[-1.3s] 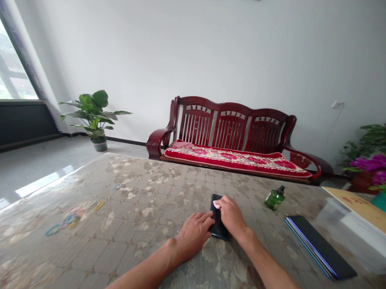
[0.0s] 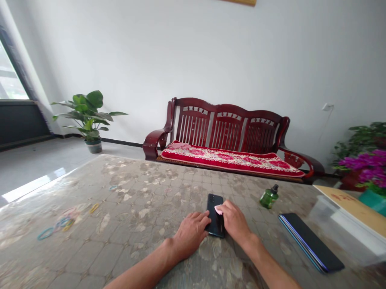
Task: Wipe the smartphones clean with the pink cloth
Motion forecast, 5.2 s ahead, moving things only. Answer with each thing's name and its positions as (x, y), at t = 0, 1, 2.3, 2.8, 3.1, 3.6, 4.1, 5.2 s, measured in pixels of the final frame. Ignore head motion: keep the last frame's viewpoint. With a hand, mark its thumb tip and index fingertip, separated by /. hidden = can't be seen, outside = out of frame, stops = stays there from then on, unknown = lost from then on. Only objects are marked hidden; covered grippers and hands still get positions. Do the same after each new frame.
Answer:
small pink cloth: (218, 210) (218, 196) (212, 203) (217, 197) (218, 202) (217, 202) (214, 202) (215, 196)
right hand: (224, 209)/(216, 212) (223, 198)/(217, 199) (217, 205)/(211, 207) (221, 199)/(215, 200) (223, 204)/(216, 205) (221, 204)/(215, 206) (217, 205)/(212, 208) (219, 199)/(213, 199)

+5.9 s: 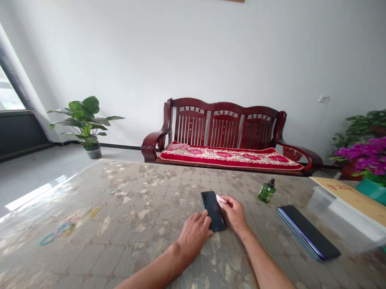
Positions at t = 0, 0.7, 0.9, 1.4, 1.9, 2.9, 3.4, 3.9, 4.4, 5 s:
dark smartphone: (213, 211) (215, 216) (217, 216) (213, 208) (207, 209) (204, 210) (206, 210) (207, 208) stops
small pink cloth: (221, 200) (226, 197) (226, 196) (229, 195) (220, 203) (207, 203) (214, 204) (215, 206) stops
left hand: (210, 231)/(210, 225) (203, 226)/(221, 206) (207, 224)/(221, 206) (210, 220)/(203, 203) (201, 220)/(198, 203) (201, 220)/(197, 205) (201, 220)/(198, 204) (200, 218)/(197, 204) stops
right hand: (221, 201)/(219, 198) (226, 199)/(224, 194) (227, 197)/(226, 193) (229, 196)/(228, 193) (225, 204)/(218, 201) (212, 204)/(207, 205) (217, 206)/(211, 206) (219, 207)/(212, 208) (217, 209)/(212, 210) (217, 211)/(212, 211)

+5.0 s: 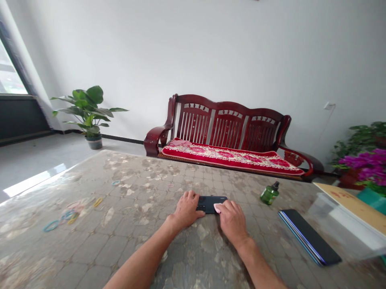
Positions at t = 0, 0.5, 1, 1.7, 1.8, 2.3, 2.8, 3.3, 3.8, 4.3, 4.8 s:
small pink cloth: (217, 207) (221, 206) (218, 207) (224, 205) (218, 207) (223, 205) (226, 203) (225, 200) (221, 200) stops
right hand: (220, 210)/(215, 210) (224, 208)/(218, 208) (222, 208)/(215, 208) (227, 207)/(221, 206) (222, 209)/(216, 209) (226, 207)/(220, 206) (230, 205)/(223, 203) (228, 202)/(223, 201) (225, 202)/(219, 200) stops

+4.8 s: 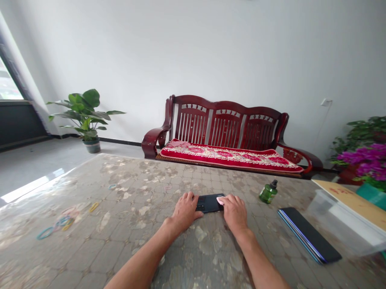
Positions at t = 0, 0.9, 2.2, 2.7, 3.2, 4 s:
small pink cloth: (220, 200) (216, 205) (224, 200) (222, 201) (223, 207) (208, 211)
right hand: (224, 202)/(218, 201) (220, 207)/(214, 206) (227, 202)/(221, 200) (227, 203)/(220, 202) (228, 208)/(224, 210) (213, 210)/(207, 212)

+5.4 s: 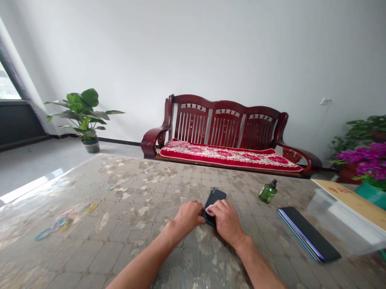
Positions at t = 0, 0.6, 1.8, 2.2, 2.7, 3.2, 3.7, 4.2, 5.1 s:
dark smartphone: (213, 206) (217, 205) (217, 206) (216, 209) (211, 214) stops
small pink cloth: (210, 210) (218, 203) (216, 204) (218, 204) (215, 218) (212, 207) stops
left hand: (202, 219)/(200, 217) (208, 223)/(211, 223) (211, 227)/(211, 225) (211, 229)/(211, 228) (204, 234)/(203, 234) (200, 231)/(201, 232) (203, 230)/(203, 232) stops
right hand: (214, 211)/(209, 214) (223, 206)/(215, 204) (221, 208)/(212, 204) (222, 208)/(216, 203) (218, 220)/(210, 222) (217, 210)/(209, 211) (218, 209)/(210, 210) (219, 209)/(211, 210) (216, 209)/(208, 209)

